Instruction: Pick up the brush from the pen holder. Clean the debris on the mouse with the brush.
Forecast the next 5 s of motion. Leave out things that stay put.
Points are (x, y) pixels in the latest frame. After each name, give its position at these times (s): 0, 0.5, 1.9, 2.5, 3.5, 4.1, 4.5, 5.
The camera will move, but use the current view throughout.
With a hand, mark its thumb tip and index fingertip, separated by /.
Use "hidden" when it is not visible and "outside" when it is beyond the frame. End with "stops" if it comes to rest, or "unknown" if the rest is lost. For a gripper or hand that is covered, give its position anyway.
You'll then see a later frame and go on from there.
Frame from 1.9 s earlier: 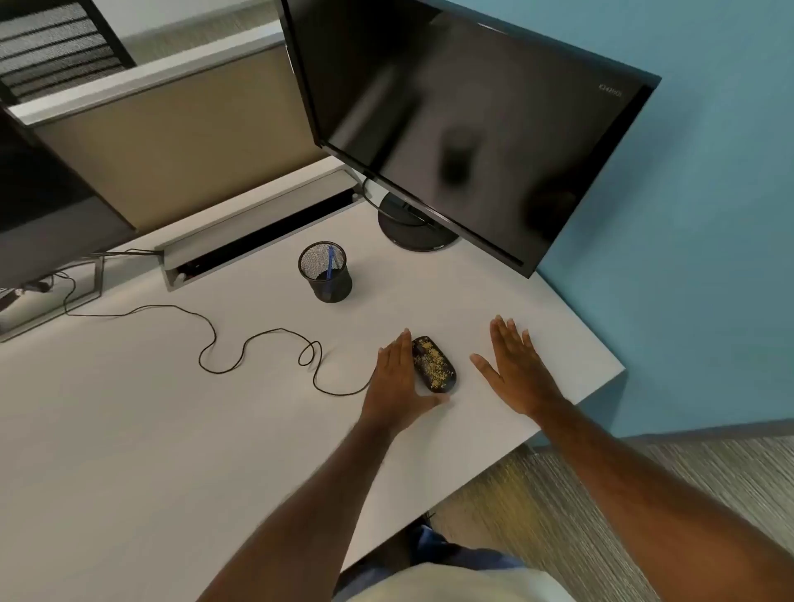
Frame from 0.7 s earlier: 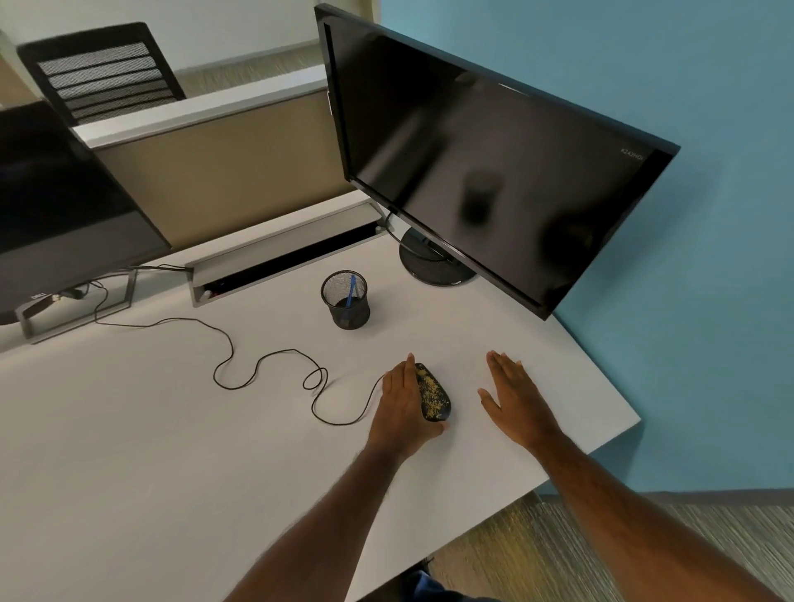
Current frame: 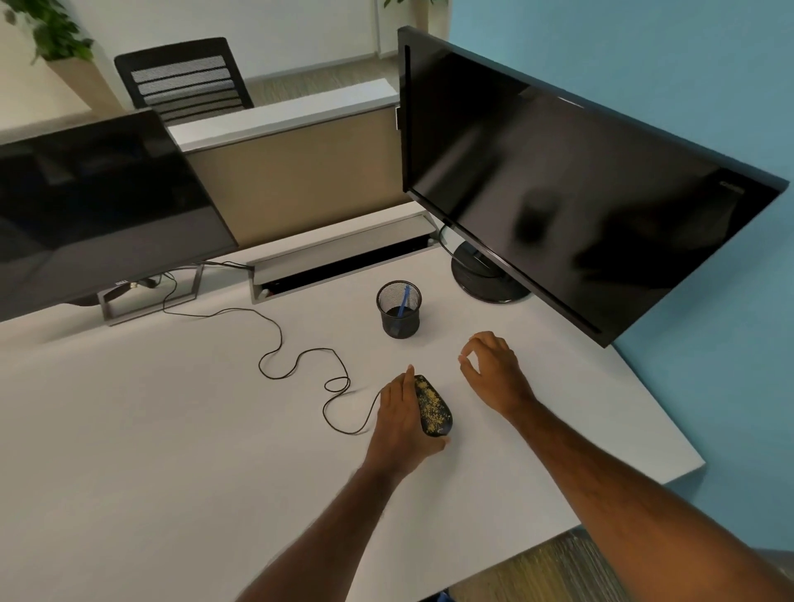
black wired computer mouse: (433, 406) (399, 388) (381, 380) (393, 387) (421, 442) (461, 514) (546, 572) outside
small blue brush: (404, 302) (404, 302) (398, 295) (413, 268) (493, 395) (557, 519) (643, 598) outside
left hand: (454, 437)/(408, 366) (420, 416)/(374, 353) (401, 409)/(361, 350) (412, 417)/(370, 354) (436, 488)/(403, 397) (465, 575)/(450, 455) outside/(537, 498) outside/(641, 583)
right hand: (459, 358)/(463, 354) (415, 303)/(419, 303) (397, 304)/(408, 302) (411, 264)/(417, 267) (500, 392)/(493, 389) (563, 510)/(551, 511) (659, 595)/(641, 591) outside

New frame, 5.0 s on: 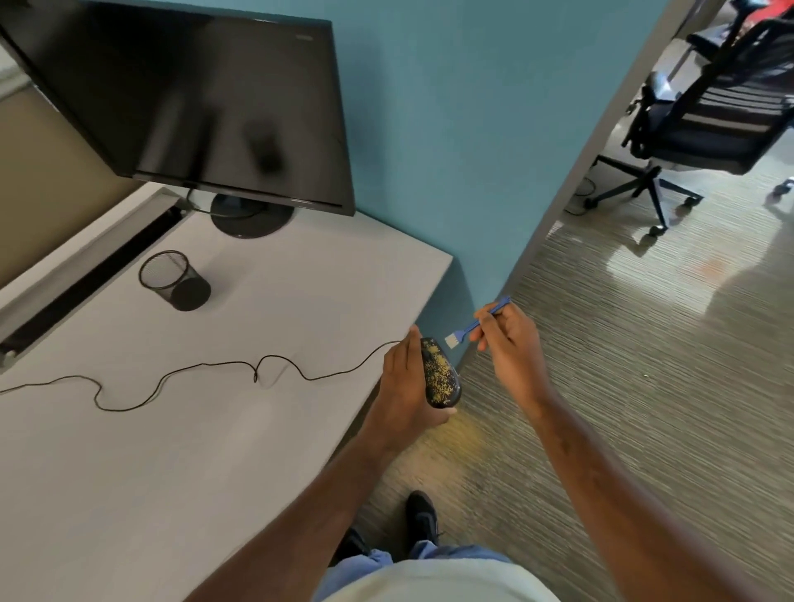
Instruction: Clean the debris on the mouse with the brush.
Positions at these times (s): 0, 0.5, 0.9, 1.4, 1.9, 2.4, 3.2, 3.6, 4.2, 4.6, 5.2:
black wired computer mouse: (439, 374) (477, 372) (480, 370) (475, 365) (476, 368) (477, 369) (477, 366) (475, 364) stops
small blue brush: (478, 323) (496, 312) (497, 311) (495, 306) (487, 309) (496, 312) (509, 309) (505, 314) (514, 317) (503, 316) (501, 311)
left hand: (458, 416)/(414, 333) (493, 419)/(451, 330) (500, 415)/(453, 324) (497, 410)/(448, 320) (496, 413)/(447, 323) (496, 415)/(448, 323) (497, 409)/(449, 319) stops
right hand: (484, 311)/(478, 322) (501, 302)/(495, 315) (500, 301)/(494, 314) (500, 295)/(494, 309) (489, 301)/(485, 310) (498, 302)/(496, 313) (514, 299)/(508, 309) (510, 305)/(504, 315) (519, 308)/(512, 318) (509, 306)/(503, 315) (505, 303)/(500, 311)

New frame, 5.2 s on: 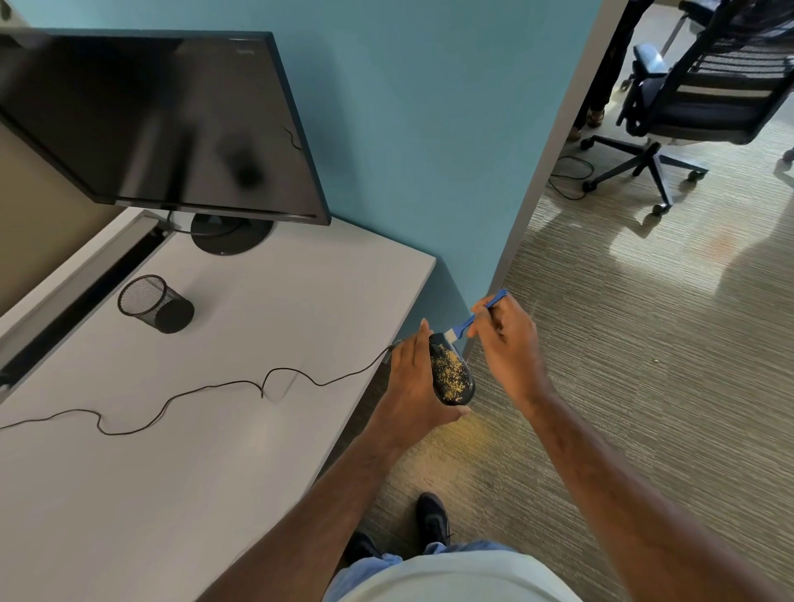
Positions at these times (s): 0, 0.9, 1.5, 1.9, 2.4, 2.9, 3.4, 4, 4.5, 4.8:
small blue brush: (475, 317) (474, 326) (482, 330) (486, 329) (479, 333) (484, 334) (478, 337) (469, 333) (473, 326) (464, 324)
right hand: (479, 308)/(474, 317) (479, 317)/(475, 325) (489, 321)/(483, 329) (491, 322)/(485, 330) (486, 325)/(482, 333) (488, 326)/(484, 334) (483, 326)/(479, 335) (475, 325)/(470, 331) (477, 317)/(474, 327) (466, 317)/(462, 324)

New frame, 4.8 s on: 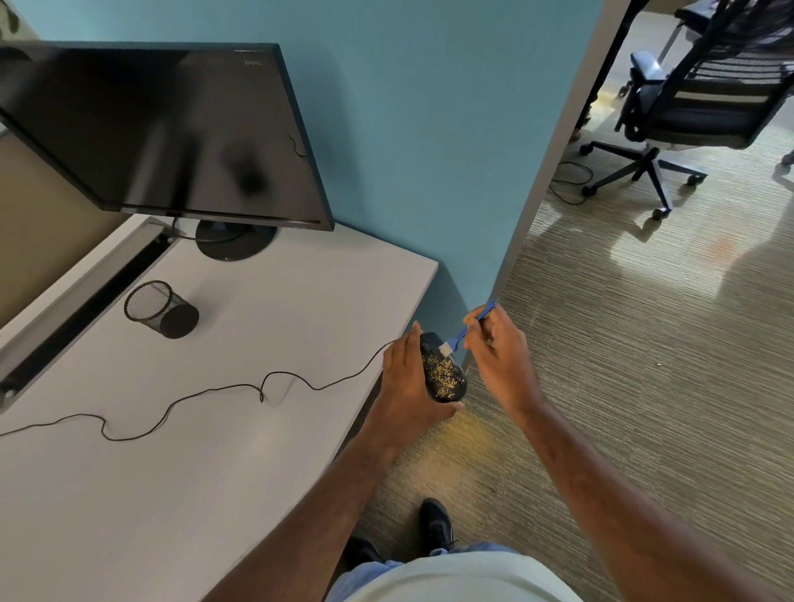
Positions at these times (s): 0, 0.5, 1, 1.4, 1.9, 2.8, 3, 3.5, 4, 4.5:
small blue brush: (468, 328) (463, 326) (457, 332) (469, 334) (473, 338) (480, 339) (484, 336) (477, 341) (485, 338) (499, 334)
right hand: (470, 321)/(466, 327) (465, 320)/(461, 325) (459, 327)/(459, 333) (475, 329)/(471, 334) (478, 332)/(472, 337) (484, 333)/(480, 338) (489, 329)/(485, 336) (478, 335)/(475, 341) (489, 331)/(485, 336) (504, 326)/(499, 332)

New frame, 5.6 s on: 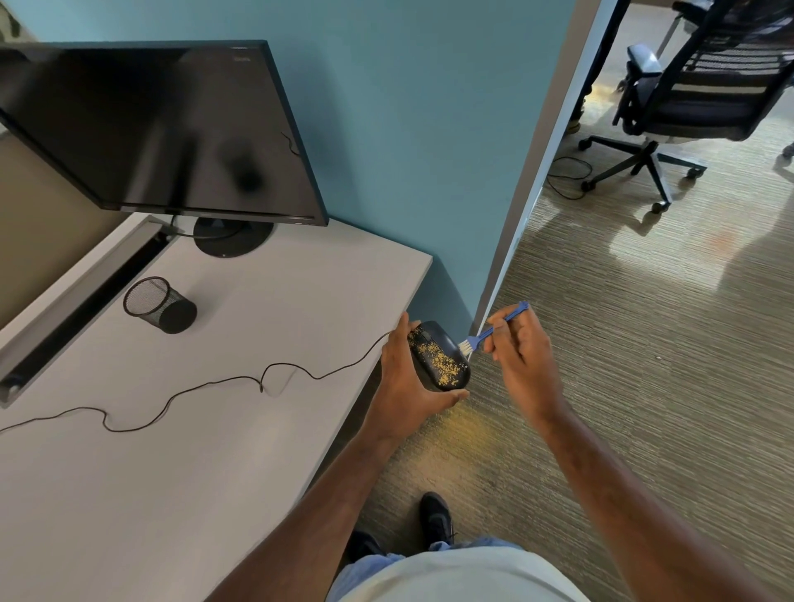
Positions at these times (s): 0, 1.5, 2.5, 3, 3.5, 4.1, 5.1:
small blue brush: (493, 329) (483, 334) (471, 325) (467, 328) (475, 323) (480, 330) (473, 356)
right hand: (497, 321)/(492, 328) (489, 326)/(482, 332) (475, 317)/(471, 324) (469, 321)/(466, 327) (481, 315)/(477, 324) (487, 323)/(481, 331) (477, 360)/(472, 353)

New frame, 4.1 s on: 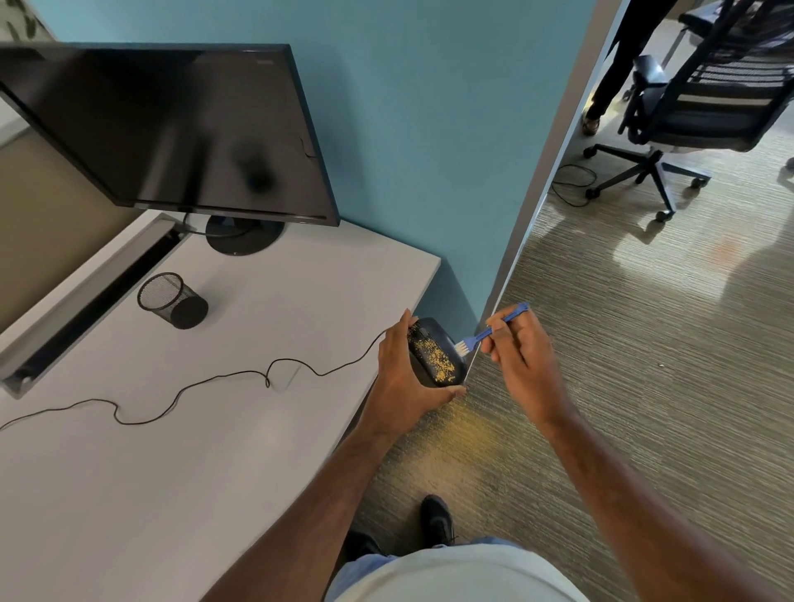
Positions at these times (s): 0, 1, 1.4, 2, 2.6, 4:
small blue brush: (491, 329) (485, 354) (481, 363) (475, 364) (474, 361) (472, 355)
left hand: (463, 393)/(408, 315) (468, 383)/(410, 312) (475, 373)/(413, 307) stops
right hand: (498, 322)/(492, 330) (488, 358)/(483, 351) (480, 367)/(474, 362) (475, 364)/(470, 362) (474, 363)/(469, 359) (474, 354)/(465, 351)

